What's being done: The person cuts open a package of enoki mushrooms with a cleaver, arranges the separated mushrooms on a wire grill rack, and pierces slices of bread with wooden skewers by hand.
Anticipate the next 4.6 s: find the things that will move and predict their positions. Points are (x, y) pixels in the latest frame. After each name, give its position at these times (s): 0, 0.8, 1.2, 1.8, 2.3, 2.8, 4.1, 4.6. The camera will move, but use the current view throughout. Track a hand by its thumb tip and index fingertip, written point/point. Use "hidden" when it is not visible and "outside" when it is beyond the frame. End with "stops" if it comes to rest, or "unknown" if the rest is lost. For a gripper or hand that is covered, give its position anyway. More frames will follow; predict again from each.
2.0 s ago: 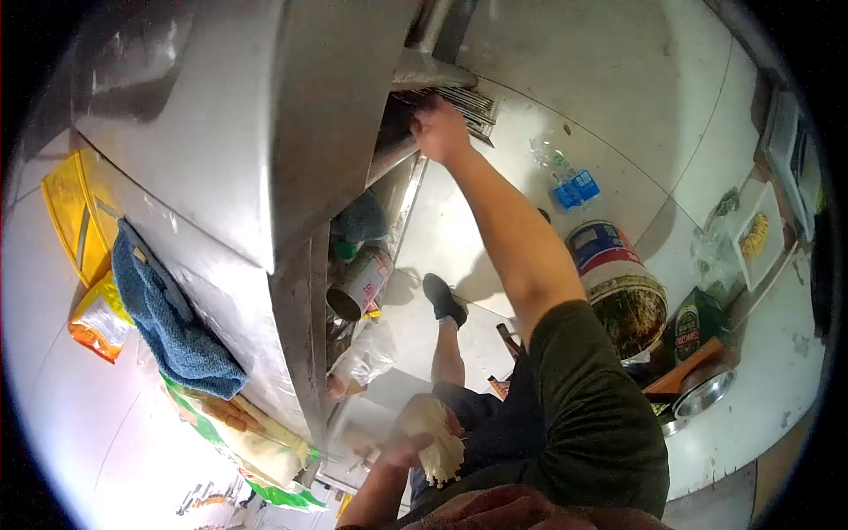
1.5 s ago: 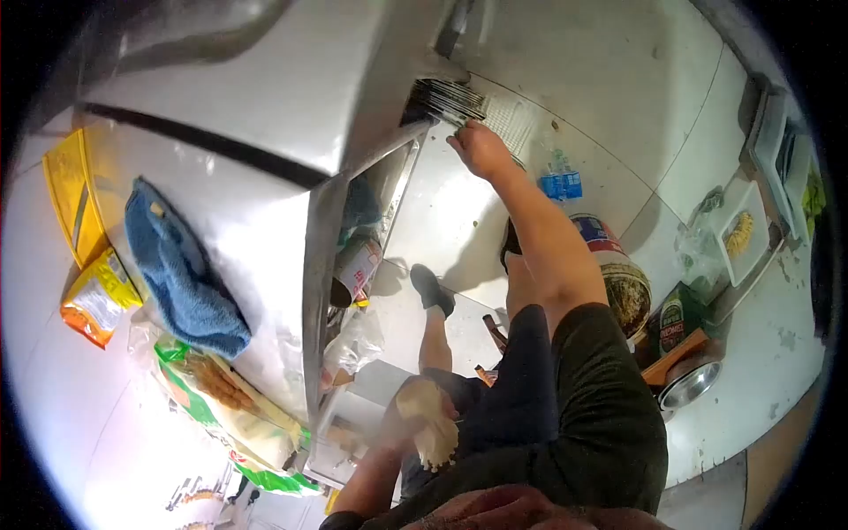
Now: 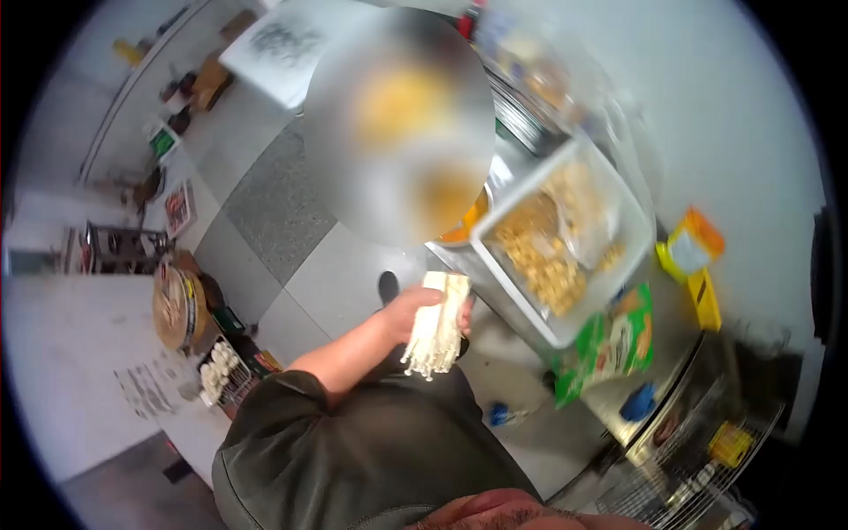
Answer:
hinged wire grill rack: hidden (271, 15) (289, 42) (272, 21) (333, 44) (321, 47) stops
bunch of enoki mushrooms: (437, 323) (160, 206) (157, 128) (206, 51) (223, 42) (257, 44) (280, 53) (279, 51)
left hand: (436, 293)/(468, 289) (147, 207)/(161, 191) (147, 126)/(159, 117) (205, 42)/(220, 43) (225, 32)/(238, 34) (266, 31)/(271, 36) (277, 49)/(280, 54) (277, 51)/(283, 55)

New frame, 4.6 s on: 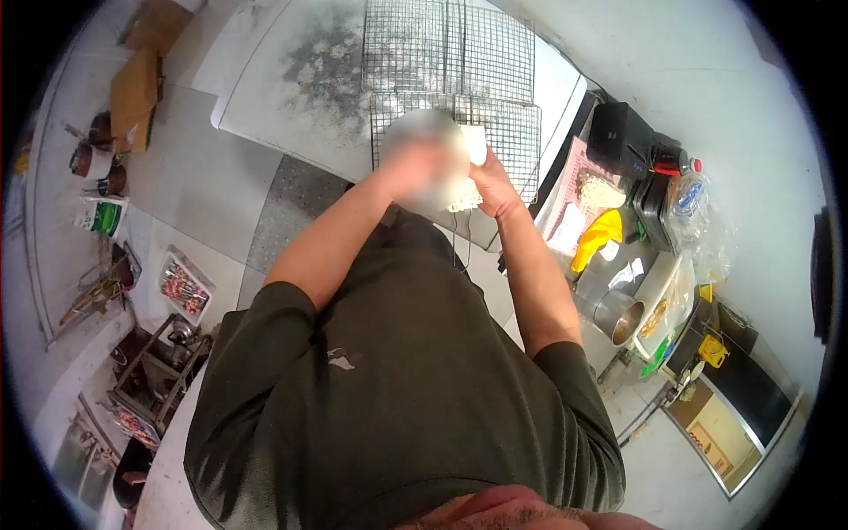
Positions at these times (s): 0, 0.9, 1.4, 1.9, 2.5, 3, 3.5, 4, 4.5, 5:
bunch of enoki mushrooms: (465, 166) (464, 157) (462, 155) (454, 158) (454, 155) (460, 154) (451, 152) stops
left hand: (450, 156)/(453, 156) (440, 150)/(440, 143) (431, 143)/(435, 143) (445, 157)/(446, 153) (441, 149)/(446, 152) (432, 151)/(437, 152) (447, 149)/(448, 146) (434, 143)/(441, 138) (446, 147)/(449, 138) (448, 149)/(450, 139)
right hand: (456, 161)/(456, 144) (454, 152)/(460, 136) (454, 151)/(466, 134) (452, 151)/(465, 138) (453, 150)/(465, 137) (462, 160)/(488, 132) (447, 155)/(469, 125) (459, 146)/(470, 125) (461, 144)/(467, 129) (466, 141)/(472, 129)

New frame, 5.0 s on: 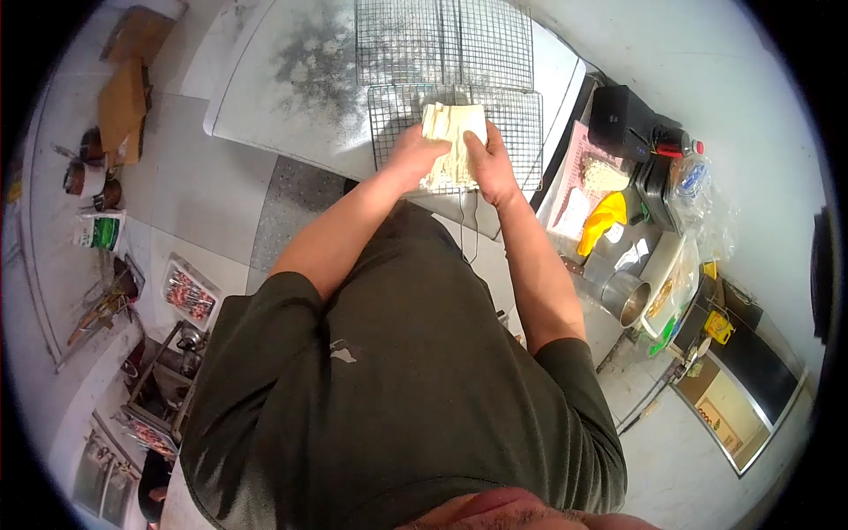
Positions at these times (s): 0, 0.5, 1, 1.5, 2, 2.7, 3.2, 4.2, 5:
left hand: (452, 142)/(452, 131) (455, 144)/(457, 128) (445, 143)/(446, 130) (435, 137)/(437, 130) (438, 133)/(432, 132) (417, 139)/(403, 131) (474, 138)/(471, 141) (466, 137)/(465, 139) (481, 147)/(479, 144)
right hand: (470, 133)/(474, 120) (472, 131)/(466, 124) (473, 136)/(467, 130) (482, 132)/(482, 130) (465, 129)/(465, 128) (484, 130)/(476, 128) (490, 129)/(476, 124) stops

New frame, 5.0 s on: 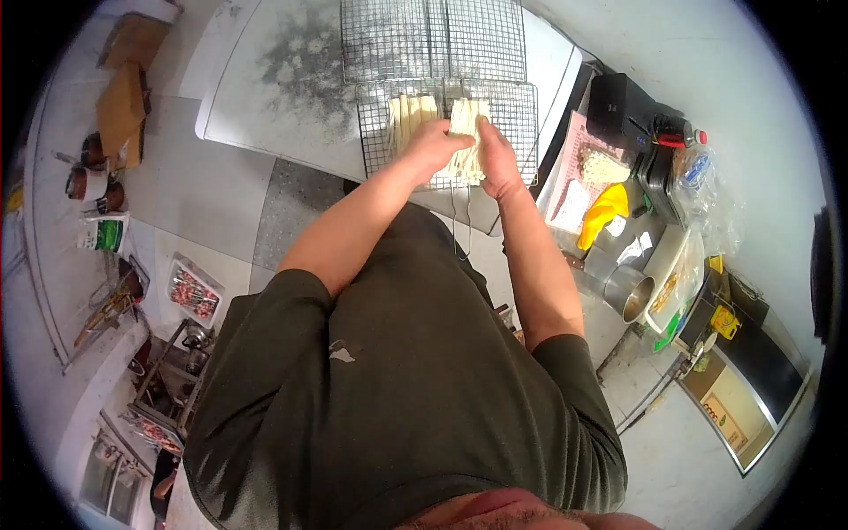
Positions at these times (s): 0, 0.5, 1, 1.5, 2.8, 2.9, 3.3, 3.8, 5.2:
left hand: (470, 140)/(469, 137) (461, 137)/(464, 136) (467, 138)/(466, 129) (457, 137)/(458, 129) (464, 135)/(462, 126) (474, 140)/(468, 127) (469, 141)/(468, 130) (462, 131)/(459, 123) (464, 133)/(457, 132)
right hand: (481, 120)/(466, 124) (472, 130)/(471, 122) (488, 125)/(473, 119) (493, 129)/(485, 125) (491, 130)/(487, 125) (482, 127)/(478, 120) (485, 132)/(482, 129) (493, 127)/(490, 127) (472, 121)/(477, 118)

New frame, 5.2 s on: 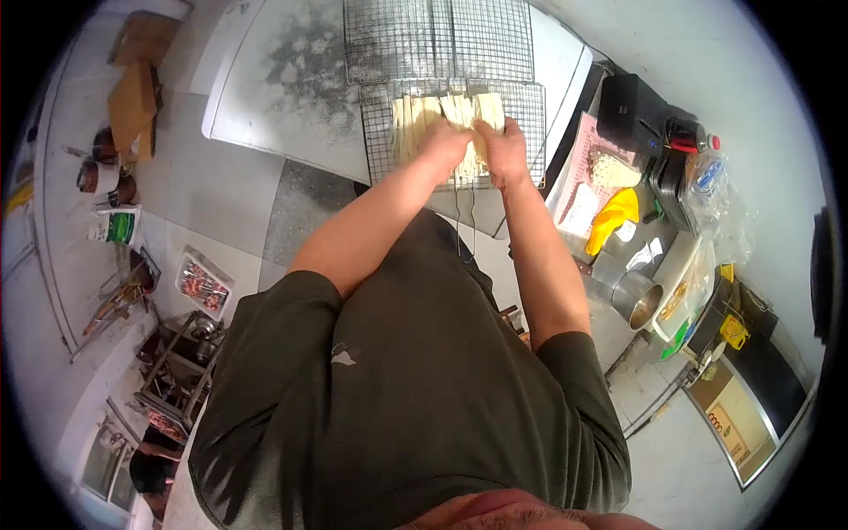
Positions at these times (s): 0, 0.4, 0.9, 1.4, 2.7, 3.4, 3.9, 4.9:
left hand: (468, 134)/(462, 133) (464, 132)/(458, 130) (461, 162)/(470, 115) (493, 151)/(487, 127) (487, 131)/(488, 128) (496, 132)/(493, 126) (491, 135)/(490, 128) (486, 134)/(484, 124)
right hand: (476, 122)/(482, 118) (485, 119)/(487, 117) (499, 125)/(498, 126) (514, 131)/(502, 125) (504, 126)/(497, 120) (505, 119)/(494, 118) (497, 126)/(496, 118) (512, 126)/(505, 126)

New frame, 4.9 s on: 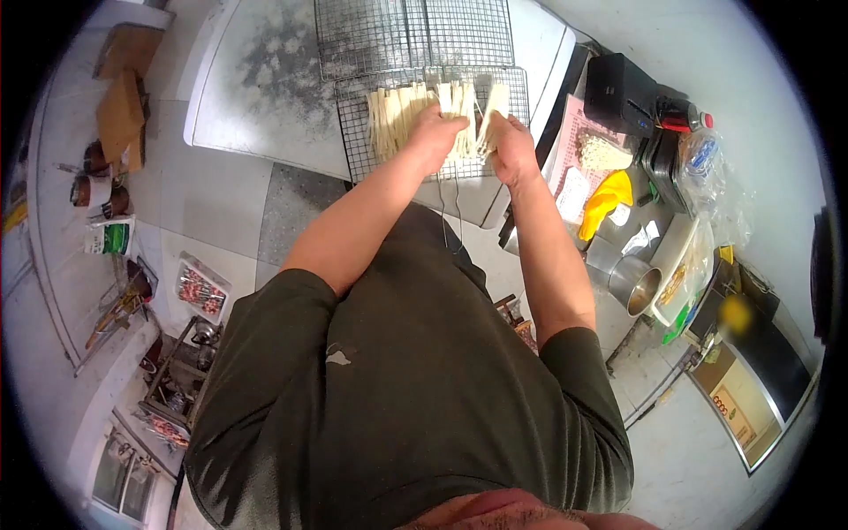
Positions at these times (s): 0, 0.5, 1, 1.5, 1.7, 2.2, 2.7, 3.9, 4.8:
left hand: (465, 121)/(464, 111) (471, 124)/(469, 114) (471, 123)/(467, 115) (465, 120)/(460, 120) (451, 123)/(439, 118) (455, 113)/(461, 84) (488, 111)/(483, 110) (493, 116)/(490, 110) (481, 112)/(469, 113)

